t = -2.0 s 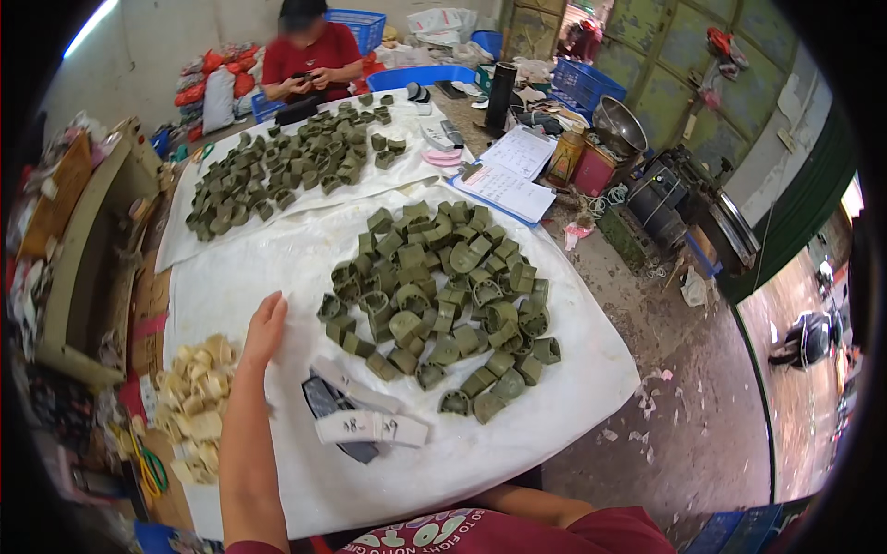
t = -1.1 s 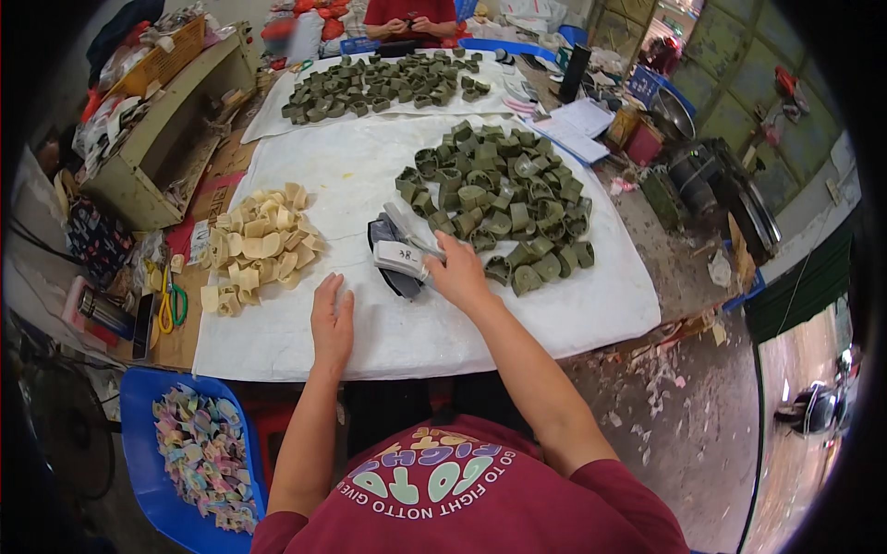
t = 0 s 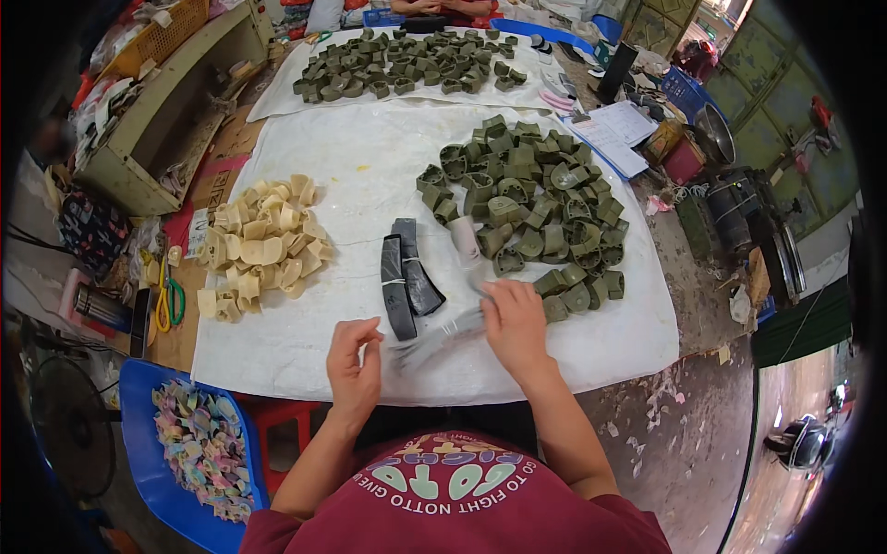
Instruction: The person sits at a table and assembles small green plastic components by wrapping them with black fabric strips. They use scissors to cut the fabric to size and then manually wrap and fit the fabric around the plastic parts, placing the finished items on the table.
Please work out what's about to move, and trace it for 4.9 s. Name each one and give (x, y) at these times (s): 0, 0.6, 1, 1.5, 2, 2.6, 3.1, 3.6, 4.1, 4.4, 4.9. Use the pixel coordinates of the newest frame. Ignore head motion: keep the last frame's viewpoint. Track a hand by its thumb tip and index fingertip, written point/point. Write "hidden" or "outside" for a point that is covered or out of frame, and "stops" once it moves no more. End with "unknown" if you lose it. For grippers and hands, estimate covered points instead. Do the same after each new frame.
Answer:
white strip bundle marked 38-39: (441, 337) (423, 350) (452, 351) (452, 351) (452, 351) (459, 356) (453, 329) (446, 339) (456, 322) (426, 367) (442, 356)
small white strip bundle: (468, 249) (452, 269) (452, 269) (448, 267) (380, 289) (371, 296) stops
thin black strip bundle: (395, 287) (396, 282) (377, 278) (342, 294) stops
white rubber band: (450, 328) (453, 337) (455, 343) (457, 351) (457, 351) (464, 354) (449, 331) (449, 340) (450, 334) (396, 368) (436, 348)
left hand: (376, 343)/(377, 323) (405, 287)/(374, 248) (376, 282)/(340, 243) (388, 297)/(378, 270) (388, 301)/(393, 293) (387, 308)/(367, 269) (455, 362)/(449, 325) (451, 378)/(436, 340) (449, 364)/(453, 337) (386, 390)/(404, 371) (394, 383)/(411, 361)
right hand: (494, 298)/(493, 283) (438, 366)/(436, 332) (450, 337)/(454, 313) (482, 298)/(480, 274) (463, 343)/(468, 318) (473, 371)/(466, 330) (465, 351)/(470, 327) (468, 340)/(469, 338) (463, 347)/(465, 349) (543, 324)/(546, 327) (621, 310)/(615, 318)

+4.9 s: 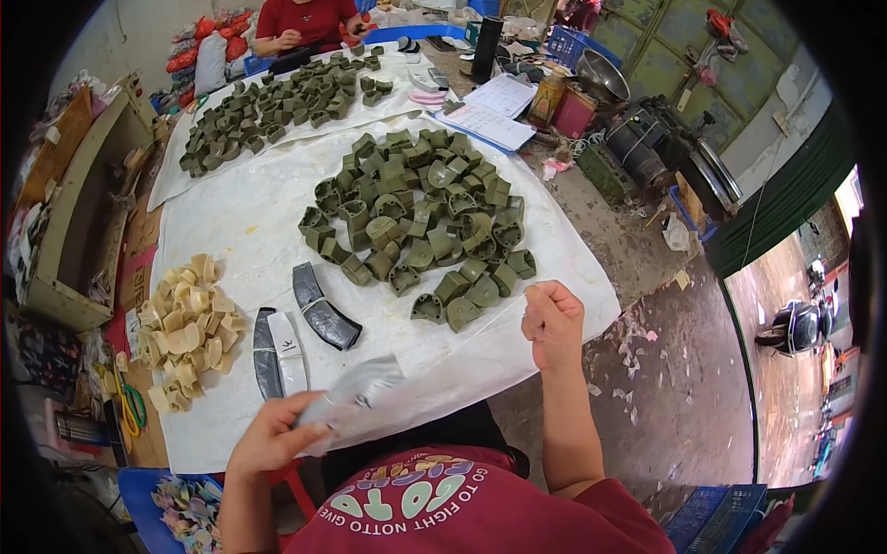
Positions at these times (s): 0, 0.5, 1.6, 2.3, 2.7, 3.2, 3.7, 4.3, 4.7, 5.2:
white strip bundle marked 38-39: (349, 396) (367, 354) (367, 397) (346, 382) (346, 377) (346, 377) (346, 377) (346, 377) (322, 342) (316, 340)
thick black strip bundle: (319, 309) (319, 309) (319, 309) (309, 303) (293, 311) (344, 338) (369, 393) (410, 412) (369, 364) (413, 390)
white rubber band: (353, 385) (383, 352) (581, 229) (570, 214) stops
white rubber band: (312, 303) (312, 303) (312, 303) (307, 307) (287, 314) (332, 333) (493, 261) (588, 219) (578, 226) (578, 226)
left hand: (324, 430)/(335, 404) (342, 384)/(346, 349) (348, 422)/(354, 397) (329, 379)/(321, 356) (312, 319)/(311, 301) (366, 356)/(358, 325) (358, 430)/(364, 371) (402, 443)/(411, 396) (348, 397)/(360, 348) (403, 429)/(384, 368)
right hand: (529, 292)/(526, 302) (397, 360)/(402, 344) (587, 227)/(584, 233) (329, 333)/(321, 289) (319, 351)/(311, 298) (360, 332)/(359, 328) (419, 285)/(427, 290) (582, 237)/(584, 239) (579, 257)/(580, 257) (517, 332)/(519, 319)

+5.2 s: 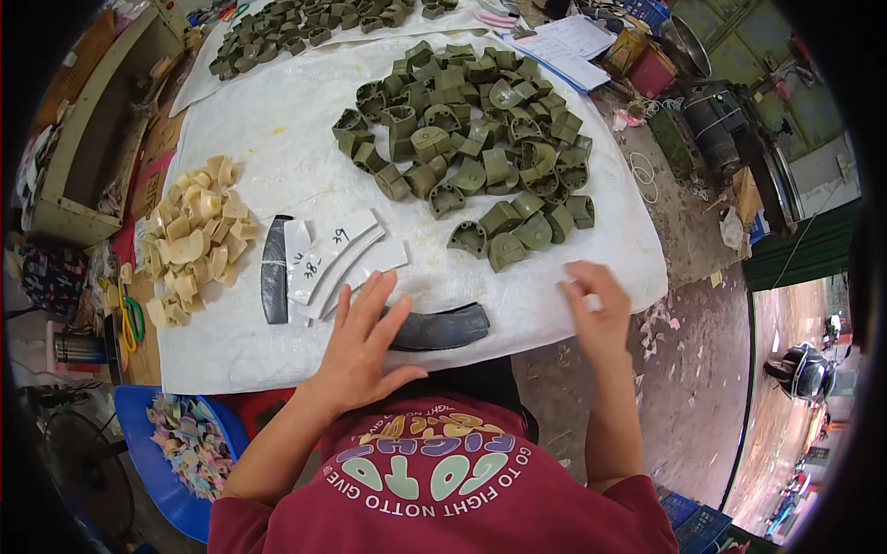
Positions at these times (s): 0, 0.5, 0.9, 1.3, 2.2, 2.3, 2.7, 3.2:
thick black strip bundle: (438, 330) (408, 308) (411, 321) stops
black fabric strip: hidden hidden (392, 292) (386, 269) (382, 266) (383, 267) (389, 270) (375, 282)
left hand: (417, 372)/(410, 300) (362, 340)/(346, 295) (343, 329)/(330, 298) (378, 286)/(373, 266) (380, 290)/(377, 277) (382, 292)/(377, 277) (378, 288)/(386, 275) (351, 277)/(365, 281)
right hand: (566, 287)/(571, 272) (441, 324)/(432, 286) (405, 308)/(397, 283) (397, 279)/(396, 269) (393, 271)/(392, 273) (397, 271)/(395, 274) (396, 285)/(399, 288) (379, 291)/(383, 291)

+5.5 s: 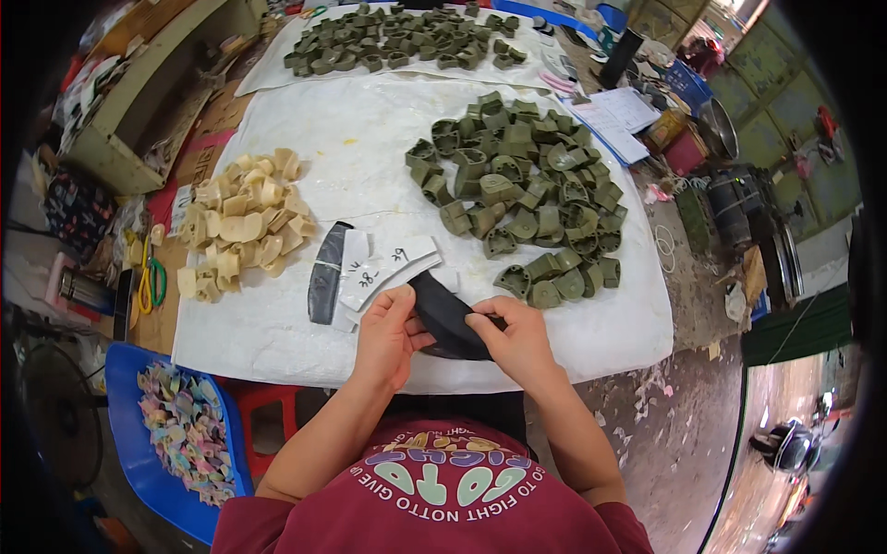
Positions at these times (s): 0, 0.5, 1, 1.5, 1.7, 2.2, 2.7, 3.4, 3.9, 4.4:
yellow and green scissors: (150, 277) (150, 277) (150, 277) (150, 277) (150, 277) (162, 272) (151, 264) (455, 200) (641, 274) (671, 310)
black fabric strip: (443, 313) (434, 315) (419, 315) (334, 361) (180, 317) (180, 315) (156, 310) (425, 217) (649, 301) (635, 336)
black fabric strip: hidden hidden hidden (432, 323) (430, 320) (426, 305) (439, 318) stops
left hand: (407, 288)/(416, 291) (415, 296)/(438, 304) (424, 309)/(435, 312) (318, 330)/(323, 326) (159, 290)/(159, 293) (153, 288)/(149, 293) (133, 276)/(129, 276) (390, 224)/(397, 213) (622, 302)/(648, 304) (630, 323)/(635, 314)
right hand: (475, 321)/(479, 309) (450, 313)/(446, 305) (433, 309)/(432, 293) (428, 285)/(426, 292) (433, 299)/(430, 305) (409, 328)/(409, 330) (397, 339)/(398, 335) (403, 245)/(405, 214) (589, 294)/(596, 283) (662, 318)/(644, 287)

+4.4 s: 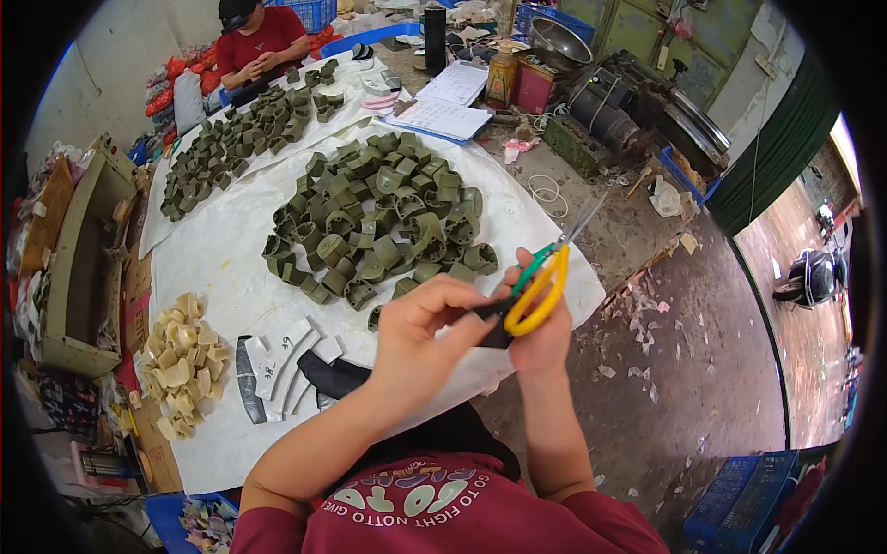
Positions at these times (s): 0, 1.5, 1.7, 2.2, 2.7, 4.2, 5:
yellow and green scissors: (550, 270) (549, 428) (551, 434) (585, 350) (557, 258) stops
black fabric strip: (492, 328) (492, 405) (496, 411) (482, 397) (409, 364) (339, 361) (329, 376)
left hand: (482, 318)/(480, 307) (504, 396)/(506, 400) (511, 402)/(511, 407) (487, 369)/(495, 377) (438, 428)/(456, 415) (280, 348)/(308, 325) (283, 358)/(301, 327)
right hand: (553, 280)/(522, 257) (539, 470)/(549, 443) (540, 468)/(550, 451) (569, 372)/(582, 367) (444, 360)/(425, 372) (341, 351)/(320, 327) (335, 361)/(317, 302)

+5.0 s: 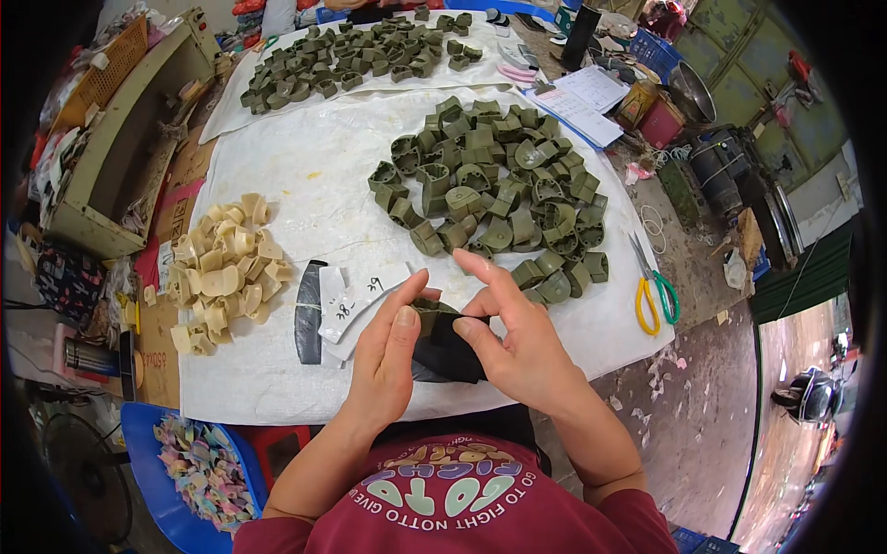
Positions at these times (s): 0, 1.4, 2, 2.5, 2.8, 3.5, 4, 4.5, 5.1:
black fabric strip: (452, 343) (504, 303) (500, 321) (497, 331) (502, 339) (462, 341) (467, 344) (466, 346) (458, 334)
green plastic heel block: (428, 319) (472, 354) (461, 342) (455, 335) (468, 352) (453, 351) (459, 353) (461, 354) (455, 341)
left hand: (406, 310)/(424, 278) (478, 385)/(433, 296) (478, 382)/(420, 268) (473, 369)/(453, 320) (482, 386)/(474, 332) (462, 373)/(461, 311) (472, 376)/(473, 316) (466, 373)/(477, 318) (469, 372)/(457, 306)
right hand: (464, 328)/(464, 259) (505, 337)/(488, 326) (493, 332)/(482, 303) (484, 332)/(486, 310) (501, 331)/(491, 309) (468, 371)/(474, 358) (476, 376)/(482, 361) (474, 367)/(482, 359) (477, 359)/(485, 345)

